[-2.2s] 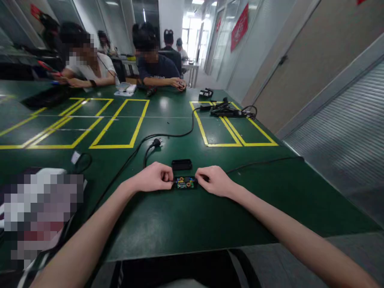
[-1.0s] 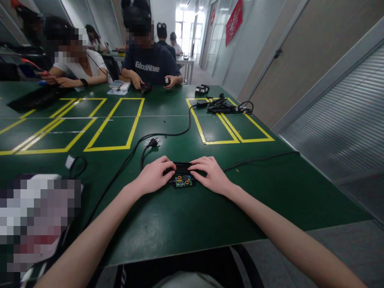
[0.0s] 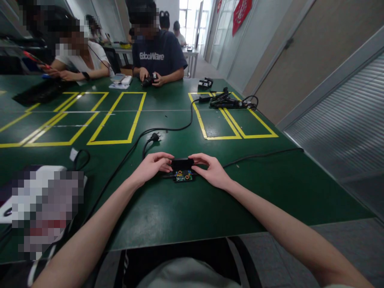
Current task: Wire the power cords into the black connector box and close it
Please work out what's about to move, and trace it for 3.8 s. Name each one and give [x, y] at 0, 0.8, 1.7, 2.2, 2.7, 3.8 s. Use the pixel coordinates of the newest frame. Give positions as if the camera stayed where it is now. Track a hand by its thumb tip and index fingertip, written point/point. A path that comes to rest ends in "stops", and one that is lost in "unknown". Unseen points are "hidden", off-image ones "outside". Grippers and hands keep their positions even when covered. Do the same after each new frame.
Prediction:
black connector box lid: [182, 164] [184, 173] [186, 170] [187, 172] [187, 171] [192, 174]
black connector box base: [184, 179] [184, 179] [186, 174] [187, 176] [187, 175] [192, 178]
left hand: [171, 161]/[174, 160] [174, 152]/[175, 163] [179, 175]/[182, 171] [183, 179]/[182, 172] [186, 178]/[188, 166] [187, 179]/[191, 169]
right hand: [192, 168]/[187, 160] [193, 165]/[187, 158] [189, 176]/[185, 169] [187, 178]/[184, 171] [189, 176]/[184, 168] [190, 183]/[194, 175]

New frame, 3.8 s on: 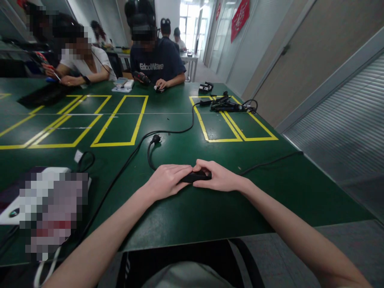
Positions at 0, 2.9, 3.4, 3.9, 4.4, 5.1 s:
black connector box lid: [194, 176] [249, 134] [178, 176] [182, 165] stops
black connector box base: [194, 180] [239, 137] [186, 198] stops
circuit board with black power cords: hidden [248, 136] [192, 187] [189, 182] [187, 182] [185, 180]
left hand: [189, 181]/[193, 171] [191, 185]/[191, 180] [188, 180]/[189, 174] [190, 199]/[192, 166] [183, 184]/[185, 169] [187, 195]/[191, 169]
right hand: [192, 185]/[196, 177] [240, 138]/[244, 136] [189, 191]/[181, 179] [187, 187]/[181, 176] [191, 188]/[190, 181] [188, 177]/[188, 174]

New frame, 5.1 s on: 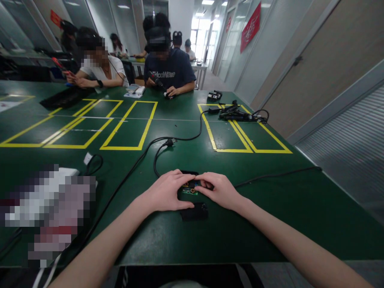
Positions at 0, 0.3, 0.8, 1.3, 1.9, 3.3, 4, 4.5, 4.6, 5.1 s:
black connector box base: [194, 212] [190, 206] [191, 199] [191, 199] [191, 199] [188, 193] stops
left hand: [192, 206]/[197, 178] [187, 199]/[194, 182] [185, 187]/[190, 182] [175, 187]/[178, 183] [178, 193]/[178, 184] [176, 194]/[170, 190] [175, 192]/[172, 191] [174, 192]/[171, 193] [175, 191]/[170, 192] [177, 178]/[179, 169]
right hand: [194, 187]/[193, 183] [193, 207]/[191, 184] [195, 190]/[191, 181] [203, 189]/[194, 183] [202, 183]/[196, 184] [200, 187]/[201, 189] [202, 190]/[201, 189] [198, 195]/[203, 193] [199, 195]/[203, 193] [199, 177]/[195, 174]

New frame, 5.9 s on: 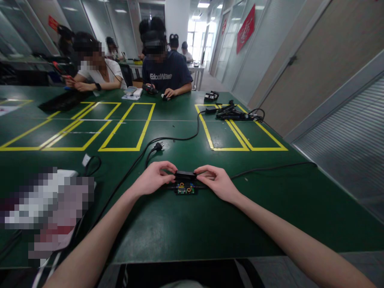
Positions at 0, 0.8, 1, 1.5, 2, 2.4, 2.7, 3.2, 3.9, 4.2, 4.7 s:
black connector box lid: [186, 176] [186, 177] [186, 177] [186, 178] [186, 178] [186, 178] [186, 180] [188, 186] [184, 182] [186, 181] [190, 183]
left hand: [174, 179]/[177, 175] [176, 181]/[176, 177] [175, 181]/[177, 177] [173, 182]/[176, 178] [174, 181]/[176, 180] [173, 179]/[178, 178] [172, 180]/[179, 178] [181, 187]/[182, 184] [177, 188]/[180, 182] [183, 189]/[181, 185] [188, 189]/[189, 180]
right hand: [195, 178]/[194, 174] [196, 178]/[193, 175] [196, 178]/[193, 176] [196, 179]/[193, 177] [197, 178]/[193, 177] [196, 178]/[193, 177] [196, 180]/[193, 177] [197, 186]/[190, 182] [190, 187]/[183, 179] [190, 187]/[187, 180] [191, 190]/[187, 181]

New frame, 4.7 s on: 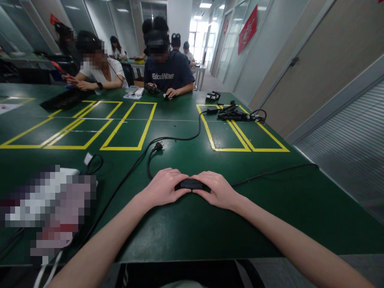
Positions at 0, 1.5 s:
right hand: [192, 190]/[188, 181] [199, 191]/[197, 179]

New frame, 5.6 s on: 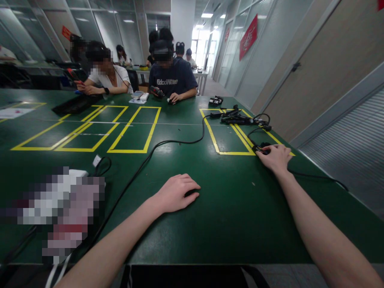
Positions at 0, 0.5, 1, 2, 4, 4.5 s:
black connector box lid: [264, 148] [262, 147] [256, 147] hidden hidden hidden
black connector box base: [264, 151] [260, 151] [256, 150] hidden [255, 152] [257, 155]
circuit board with black power cords: hidden hidden hidden [264, 144] [263, 150] [270, 148]
right hand: [255, 151]/[260, 152] [256, 151]/[258, 152] [248, 149]/[250, 147] [252, 143]/[254, 143] [254, 152]/[257, 152] [258, 147]/[260, 146]

